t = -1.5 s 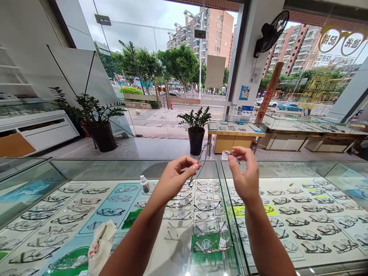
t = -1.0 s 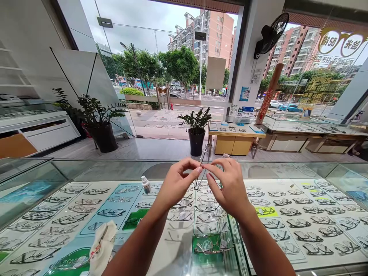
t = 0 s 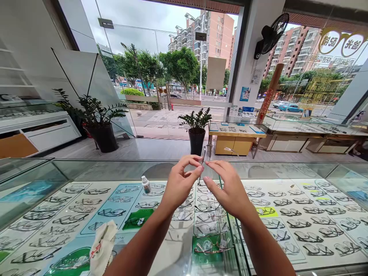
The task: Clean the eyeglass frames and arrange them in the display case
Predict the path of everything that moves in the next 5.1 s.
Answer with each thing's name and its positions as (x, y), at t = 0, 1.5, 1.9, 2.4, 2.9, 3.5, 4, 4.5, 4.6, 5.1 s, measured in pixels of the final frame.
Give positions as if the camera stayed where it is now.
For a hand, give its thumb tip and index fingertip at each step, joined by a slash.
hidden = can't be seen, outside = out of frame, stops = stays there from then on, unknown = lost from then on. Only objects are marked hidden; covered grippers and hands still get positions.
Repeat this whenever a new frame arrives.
thin metal-framed eyeglasses with tag: (202, 164) (216, 170) (213, 172) (219, 167) (208, 175) (200, 183) (212, 168) (211, 169) (212, 170) (216, 185)
small spray bottle with white cap: (146, 185) hidden (146, 186) (178, 157) (180, 172) (187, 173) (191, 178) (192, 179) (190, 171) (146, 182)
left hand: (203, 167)/(200, 170) (141, 173)/(130, 167) (154, 184)/(150, 182) (178, 154)/(182, 151) (176, 156)/(182, 181) (191, 162)/(187, 180) (204, 171)/(192, 186) (204, 172)/(195, 187) (196, 166)/(194, 180) (150, 184)/(150, 181)
right hand: (205, 178)/(203, 165) (215, 172)/(209, 170) (213, 173)/(208, 175) (217, 169)/(211, 169) (207, 172)/(201, 180) (196, 180)/(189, 193) (212, 165)/(205, 172) (210, 167)/(202, 174) (211, 168)/(204, 174) (213, 184)/(205, 190)

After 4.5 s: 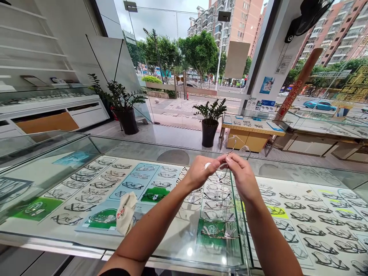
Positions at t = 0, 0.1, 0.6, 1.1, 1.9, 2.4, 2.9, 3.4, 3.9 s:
thin metal-framed eyeglasses with tag: (226, 159) (228, 160) (231, 176) (237, 208) (219, 273) outside outside outside outside
small spray bottle with white cap: (207, 166) (206, 158) (161, 163) (159, 168) (158, 177) stops
beige cleaning cloth: (126, 212) (126, 212) (126, 212) (126, 212) (118, 223) (103, 252) (96, 266) outside hidden
left hand: (219, 161)/(207, 174) (211, 154)/(207, 168) (165, 165)/(164, 163) (166, 171)/(162, 166) (127, 219)/(124, 213) (110, 229)/(104, 235) (117, 220)/(106, 234) (96, 243)/(94, 246) outside
right hand: (225, 157)/(217, 163) (227, 158)/(218, 163) (228, 174)/(218, 179) (236, 204)/(223, 210) (218, 265)/(207, 268) outside outside outside outside

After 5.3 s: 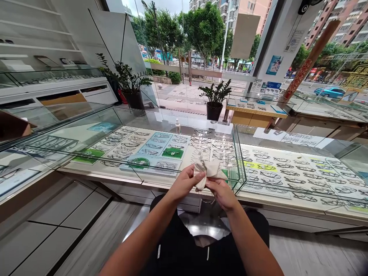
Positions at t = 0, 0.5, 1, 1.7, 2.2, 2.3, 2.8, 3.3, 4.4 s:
thin metal-framed eyeglasses with tag: (208, 186) (201, 180) (203, 184) (204, 175) (210, 179) (210, 179) (212, 177) (211, 182) (208, 178)
beige cleaning cloth: (208, 172) (205, 173) (204, 176) (200, 170) (207, 182) (206, 181) (208, 186) (211, 191) (208, 188)
left hand: (205, 173)/(206, 171) (199, 163)/(200, 175) (201, 167)/(202, 174) (196, 163)/(201, 168) (198, 171)/(208, 181) (199, 170)/(208, 180) (216, 182)/(216, 176) (211, 177)/(216, 175) (210, 175)/(214, 174)
right hand: (204, 182)/(198, 182) (202, 184)/(198, 183) (201, 187)/(199, 179) (209, 180)/(207, 182) (216, 170)/(213, 172) (214, 170)/(211, 172) (213, 171)/(211, 173) (214, 174)/(211, 175) (211, 172)/(208, 172)

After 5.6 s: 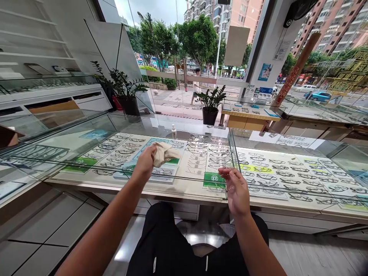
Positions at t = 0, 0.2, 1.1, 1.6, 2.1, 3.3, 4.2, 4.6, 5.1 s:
thin metal-framed eyeglasses with tag: (223, 171) (223, 169) (210, 165) (209, 163) (206, 156) (207, 154) (208, 154) (208, 155) (209, 159)
beige cleaning cloth: (164, 154) (155, 147) (150, 152) stops
left hand: (158, 146)/(155, 149) (155, 140)/(148, 144) (202, 170)/(198, 148) (207, 169)/(200, 155) (198, 159)/(189, 147) (204, 161)/(194, 149) (202, 160)/(195, 149) (205, 160)/(196, 149) (201, 163)/(192, 151)
right hand: (231, 171)/(225, 172) (230, 171)/(225, 173) (215, 162)/(214, 170) (216, 161)/(216, 171) (217, 167)/(222, 150) (220, 162)/(224, 147) (220, 162)/(226, 148) (221, 161)/(225, 147) (223, 163)/(228, 150)

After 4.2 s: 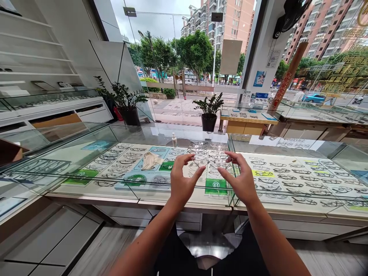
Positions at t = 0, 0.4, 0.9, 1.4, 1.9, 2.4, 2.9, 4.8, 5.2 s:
thin metal-framed eyeglasses with tag: (208, 160) (208, 161) (209, 166) (209, 178) (209, 180) (203, 188) (198, 182) (217, 146) (222, 147)
left hand: (203, 166)/(195, 156) (206, 166)/(196, 156) (201, 170)/(193, 158) (201, 184)/(191, 172) (201, 182)/(196, 171) (207, 188)/(211, 187) (206, 182)/(209, 186) (202, 207)/(200, 212) (201, 216)/(199, 222)
right hand: (220, 167)/(224, 153) (221, 166)/(224, 153) (223, 169)/(227, 155) (227, 173)/(224, 174) (229, 177)/(227, 178) (208, 188)/(205, 178) (199, 183)/(199, 181) (218, 143)/(219, 144) (224, 145)/(224, 147)

